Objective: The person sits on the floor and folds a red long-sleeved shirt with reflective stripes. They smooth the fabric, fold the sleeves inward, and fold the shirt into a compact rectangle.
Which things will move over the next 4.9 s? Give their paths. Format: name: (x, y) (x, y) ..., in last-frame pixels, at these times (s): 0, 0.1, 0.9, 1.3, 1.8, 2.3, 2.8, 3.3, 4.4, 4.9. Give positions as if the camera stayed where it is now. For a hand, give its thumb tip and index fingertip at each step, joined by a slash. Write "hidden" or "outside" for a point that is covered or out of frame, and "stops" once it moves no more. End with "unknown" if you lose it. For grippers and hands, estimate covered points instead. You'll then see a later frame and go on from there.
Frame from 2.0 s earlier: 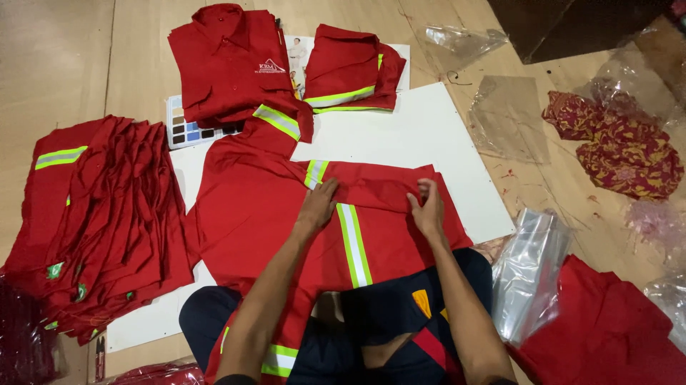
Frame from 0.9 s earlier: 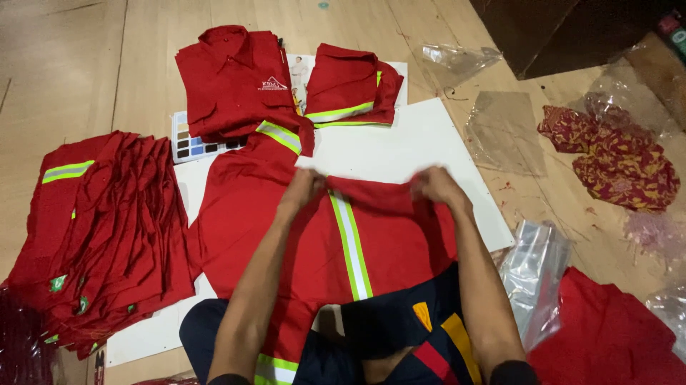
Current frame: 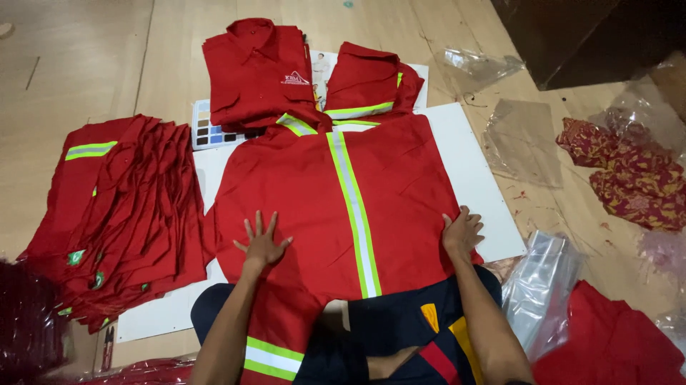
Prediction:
red long-sleeved shirt with reflective stripes: (330, 214) (330, 216) (332, 215) (337, 214) (334, 215) (334, 218) (331, 222) (329, 215) (335, 197) (334, 200)
left hand: (291, 238)/(275, 212) (276, 231)/(259, 209) (238, 268)/(218, 250) (234, 271)/(213, 255) (233, 268)/(213, 255) (276, 315)/(272, 289) (246, 317)/(254, 303) (232, 269)/(239, 255) (234, 233)/(225, 237) (227, 198)/(226, 179)
right hand: (446, 215)/(463, 209) (448, 217)/(465, 211) (466, 257)/(480, 244) (494, 236)/(495, 232) (507, 234)/(507, 235) (456, 259)/(461, 247) (466, 249)/(467, 246) (466, 218)/(465, 213) (461, 227)/(467, 223) (456, 225)/(464, 220)

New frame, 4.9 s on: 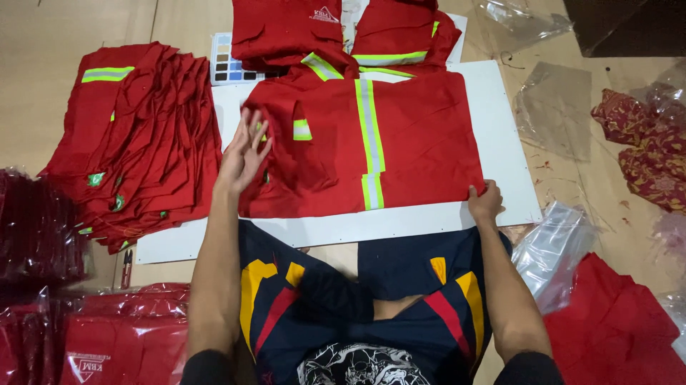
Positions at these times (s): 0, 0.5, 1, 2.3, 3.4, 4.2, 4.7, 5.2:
left hand: (249, 128)/(248, 109) (265, 195)/(255, 187) (261, 194)/(252, 189) (262, 186)/(257, 182) (280, 161)/(280, 154) (266, 185)/(267, 176) (286, 192)/(272, 184) (273, 176)/(269, 172)
right hand: (474, 187)/(482, 183) (481, 187)/(483, 189) (483, 189)/(484, 190) (392, 195)/(391, 178) (360, 145)/(359, 136) (453, 96)/(453, 87) (442, 92)/(439, 84) (428, 80)/(426, 64)

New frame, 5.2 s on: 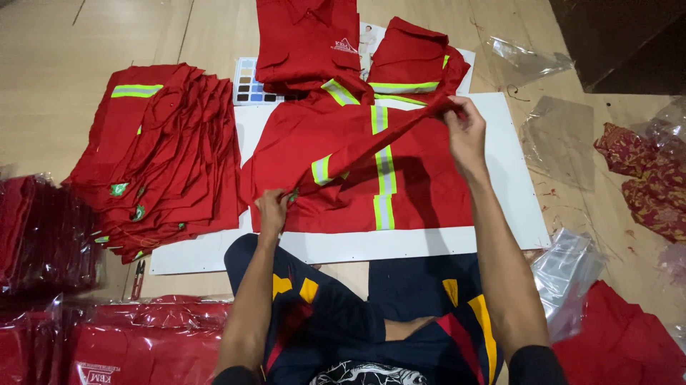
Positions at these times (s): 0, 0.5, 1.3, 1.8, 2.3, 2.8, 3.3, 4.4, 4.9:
left hand: (292, 195)/(289, 191) (337, 207)/(332, 201) (298, 210)/(296, 208) (278, 215)/(274, 198) (280, 219)/(278, 198) (327, 168)/(330, 164) (348, 165)/(347, 173) (304, 190)/(296, 197) (300, 209)/(288, 208)
right hand: (449, 111)/(448, 98) (397, 130)/(394, 122) (456, 199)/(482, 182) (453, 183)/(465, 176) (442, 186)/(460, 175) (398, 175)/(394, 162) (378, 180)/(387, 182) (373, 173)/(371, 169) (334, 169)/(337, 168)

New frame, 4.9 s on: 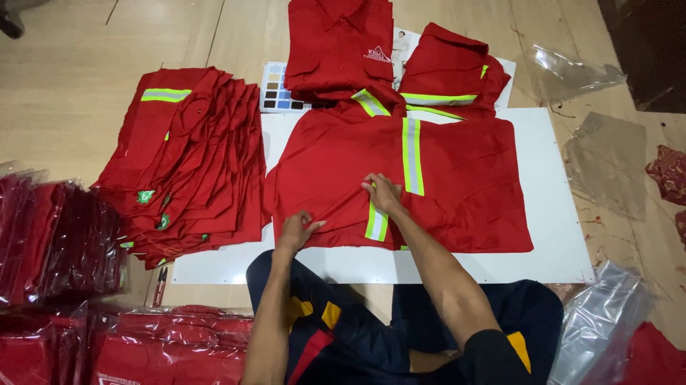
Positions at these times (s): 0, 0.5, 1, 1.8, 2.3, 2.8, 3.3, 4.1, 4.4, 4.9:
red long-sleeved shirt with reflective stripes: (396, 183) (394, 183) (396, 184) (399, 205) (400, 203) (399, 203) (402, 206) (398, 207) stops
left hand: (325, 225)/(313, 223) (319, 224)/(313, 216) (318, 246)/(321, 237) (337, 226)/(334, 220) (344, 222)/(339, 219) (351, 226)/(334, 220) (364, 231)/(368, 213) (338, 245)/(340, 241) (339, 240)/(341, 239) (330, 238)/(332, 234)
right hand: (362, 184)/(364, 181) (381, 222)/(384, 211) (453, 251)/(445, 231) (493, 246)/(504, 227) (503, 222)/(509, 214) (500, 222)/(507, 217) (432, 240)/(435, 221) (377, 249)/(376, 242) (342, 255)/(343, 252) (336, 252)/(338, 243)

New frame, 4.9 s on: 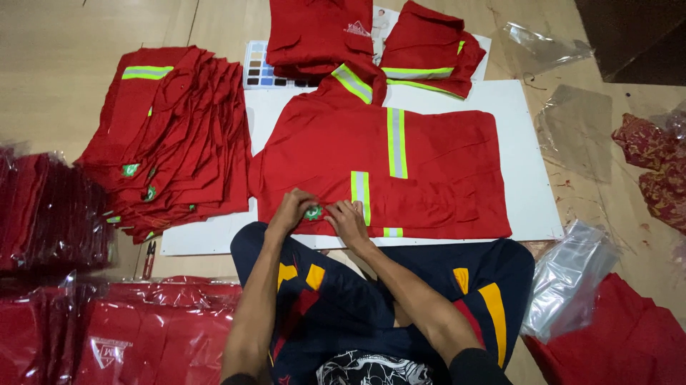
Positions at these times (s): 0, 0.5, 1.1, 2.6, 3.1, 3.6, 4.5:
left hand: (317, 204)/(319, 200) (323, 220)/(318, 197) (311, 215)/(314, 211) (284, 217)/(287, 198) (278, 219)/(279, 215) (276, 222)/(280, 212) (307, 192)/(300, 201)
right hand: (323, 217)/(325, 209) (327, 214)/(333, 210) (328, 219)/(335, 211) (473, 199)/(482, 195) (479, 197)/(487, 201) (481, 198)/(485, 200) (473, 189)/(477, 193)

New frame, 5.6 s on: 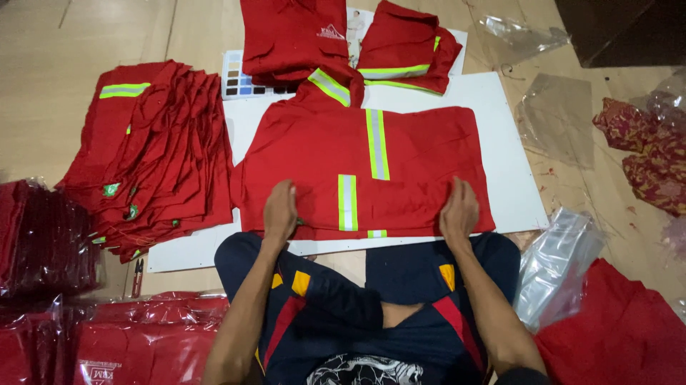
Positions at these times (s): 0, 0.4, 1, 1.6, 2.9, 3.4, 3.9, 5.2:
left hand: (292, 187)/(290, 182) (329, 210)/(331, 190) (338, 198)/(337, 177) (346, 200)/(343, 178) (278, 240)/(276, 208) (253, 234)/(254, 222) (323, 212)/(320, 192) (322, 212)/(316, 196)
right hand: (454, 191)/(456, 178) (428, 201)/(438, 181) (482, 191)/(479, 183) (459, 187)/(468, 186) (446, 203)/(457, 187) (448, 203)/(461, 188) (438, 209)/(448, 189) (469, 202)/(494, 199)

